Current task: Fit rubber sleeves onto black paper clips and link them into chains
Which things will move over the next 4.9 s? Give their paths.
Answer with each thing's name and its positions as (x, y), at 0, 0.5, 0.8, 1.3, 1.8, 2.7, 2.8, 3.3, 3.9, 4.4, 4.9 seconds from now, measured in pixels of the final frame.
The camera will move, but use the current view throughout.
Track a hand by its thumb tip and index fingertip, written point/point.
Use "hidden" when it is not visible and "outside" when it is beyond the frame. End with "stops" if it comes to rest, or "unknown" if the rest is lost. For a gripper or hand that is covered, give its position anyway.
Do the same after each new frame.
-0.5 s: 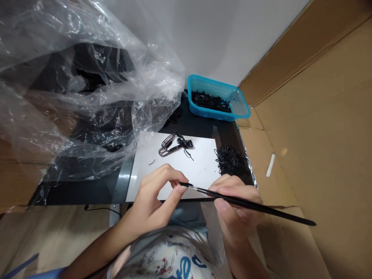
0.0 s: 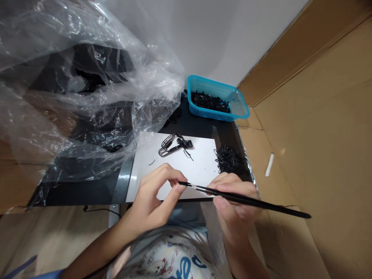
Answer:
black tweezers: (246, 201) (239, 190) (207, 173) (217, 176) (251, 226) (248, 205) (225, 185) (214, 181) (205, 178) stops
paper clip with black rubber sleeve: (185, 184) (186, 186) (187, 187) (182, 182) (187, 193) (182, 191) (181, 186) (184, 181) (190, 187) (247, 156) hidden
left hand: (182, 186)/(188, 184) (182, 187)/(187, 186) (185, 188)/(189, 188) (180, 182)/(183, 181) (185, 194)/(188, 193) (183, 190)/(186, 192) (181, 186)/(182, 186) (184, 181)/(183, 180) (188, 185)/(190, 190) (176, 171)/(177, 191) (132, 163)/(128, 185)
right hand: (215, 194)/(221, 189) (215, 189)/(219, 186) (204, 177)/(204, 177) (211, 176)/(213, 175) (225, 217)/(228, 210) (215, 189)/(218, 186) (209, 180)/(210, 178) (209, 180)/(213, 188) (192, 188)/(192, 196) (247, 157)/(240, 160) (207, 125)/(209, 134)

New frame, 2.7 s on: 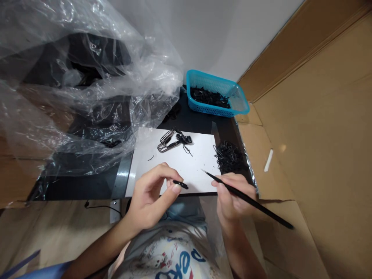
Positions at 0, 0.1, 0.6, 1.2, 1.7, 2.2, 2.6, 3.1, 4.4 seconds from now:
black tweezers: (245, 198) (223, 179) (213, 176) (204, 174) stops
chain of sleeved paper clips: (174, 140) (174, 140) (174, 140) (174, 140) (174, 140) (174, 140) (163, 143) (179, 99) hidden
paper clip with black rubber sleeve: (180, 184) (179, 179) (182, 175) (188, 181) (245, 149) hidden hidden hidden hidden
left hand: (181, 183)/(184, 185) (179, 180)/(180, 179) (182, 175)/(182, 174) (186, 179)/(188, 184) (174, 165)/(175, 185) (129, 157)/(126, 179) (154, 108)/(152, 113) (180, 70)/(184, 110) (212, 80)/(197, 104)
right hand: (213, 183)/(216, 180) (208, 175)/(208, 173) (208, 175)/(212, 183) (190, 182)/(190, 190) (245, 150)/(238, 153) (206, 120)/(207, 129) (172, 140)/(162, 136) (198, 100)/(198, 104) (209, 105)/(211, 108)

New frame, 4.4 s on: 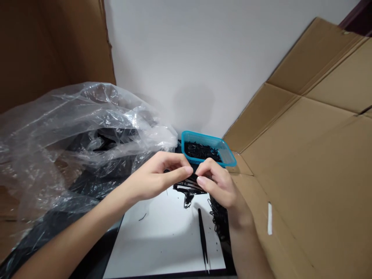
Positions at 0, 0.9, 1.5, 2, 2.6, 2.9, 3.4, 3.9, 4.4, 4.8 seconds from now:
chain of sleeved paper clips: (189, 188) (194, 213) (196, 211) (199, 208) (192, 201) (201, 202) (250, 207) (185, 191) (173, 229) (169, 206)
bare black paper clip: hidden hidden hidden (186, 185) (177, 165) (144, 128) hidden hidden hidden hidden
left hand: (195, 170)/(187, 182) (185, 184)/(186, 189) (185, 185)/(186, 195) (176, 176)/(176, 181) (165, 155)/(163, 160) (130, 130)/(133, 136) (222, 163)/(224, 183) (171, 193)/(169, 193) (147, 278)/(165, 209) (147, 198)/(143, 206)
right hand: (197, 179)/(199, 181) (198, 183)/(197, 190) (197, 187)/(198, 191) (203, 191)/(207, 192) (196, 189)/(200, 189) (210, 186)/(213, 189) (243, 178)/(247, 183) (201, 192)/(199, 189) (181, 223)/(179, 198) (220, 168)/(210, 158)

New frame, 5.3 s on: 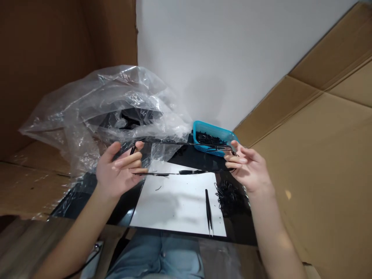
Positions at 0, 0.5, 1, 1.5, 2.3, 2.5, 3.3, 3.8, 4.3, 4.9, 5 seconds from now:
black tweezers: (209, 212) (209, 212) (211, 212) (189, 231) (192, 220) (193, 223) (195, 235) (196, 234) (194, 230) (197, 226) (198, 237)
chain of sleeved paper clips: (184, 158) (185, 165) (177, 193) (174, 194) (174, 195) (175, 197) (176, 200) (175, 200) stops
left hand: (124, 146)/(130, 147) (152, 175)/(156, 181) (139, 208)/(146, 202) (184, 235)/(182, 249) (160, 212)/(161, 210) (164, 215)/(164, 209) (164, 217)/(164, 211) (163, 217)/(164, 212) (163, 216)/(162, 214) (163, 216)/(159, 215) (163, 217)/(159, 215)
right hand: (241, 151)/(237, 144) (222, 167)/(225, 166) (213, 210)/(220, 216) (193, 231)/(182, 231) (183, 218)/(180, 218) unknown

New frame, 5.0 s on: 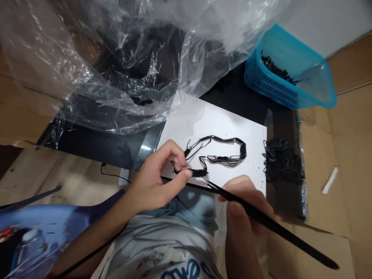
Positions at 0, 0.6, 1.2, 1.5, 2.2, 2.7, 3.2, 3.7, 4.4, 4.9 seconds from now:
black tweezers: (264, 221) (256, 218) (252, 211) (243, 201) (261, 235) (253, 237) (256, 239) (249, 233) (235, 213) (247, 225)
left hand: (188, 170)/(183, 169) (189, 171)/(184, 170) (188, 172)/(183, 170) (187, 172)/(180, 172) (188, 174)/(180, 174) (189, 175)/(181, 175) (188, 177)/(182, 176) (189, 177)/(183, 176) (190, 173)/(182, 174) (190, 173)/(182, 173)
right hand: (228, 200)/(222, 200) (218, 200)/(217, 200) (219, 194)/(216, 198) (222, 188)/(214, 196) (226, 211)/(221, 204) (217, 208)/(214, 207) (221, 210)/(217, 208) (215, 205)/(212, 210) (214, 194)/(210, 201) (226, 208)/(217, 208)

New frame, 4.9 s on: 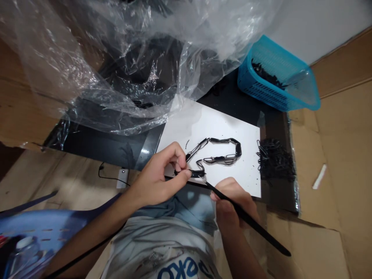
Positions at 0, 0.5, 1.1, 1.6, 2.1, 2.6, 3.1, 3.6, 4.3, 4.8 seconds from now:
black tweezers: (242, 214) (240, 213) (238, 211) (238, 211) (238, 211) (238, 211) (240, 212) (239, 212) (242, 206) (237, 181)
left hand: (190, 171)/(183, 170) (190, 166)/(198, 164) (192, 166)/(194, 166) (191, 167)/(194, 168) (190, 166)/(194, 167) (189, 166)/(193, 167) (191, 166)/(195, 167) (192, 167)/(195, 169) (191, 168)/(195, 170) (193, 170)/(195, 174)

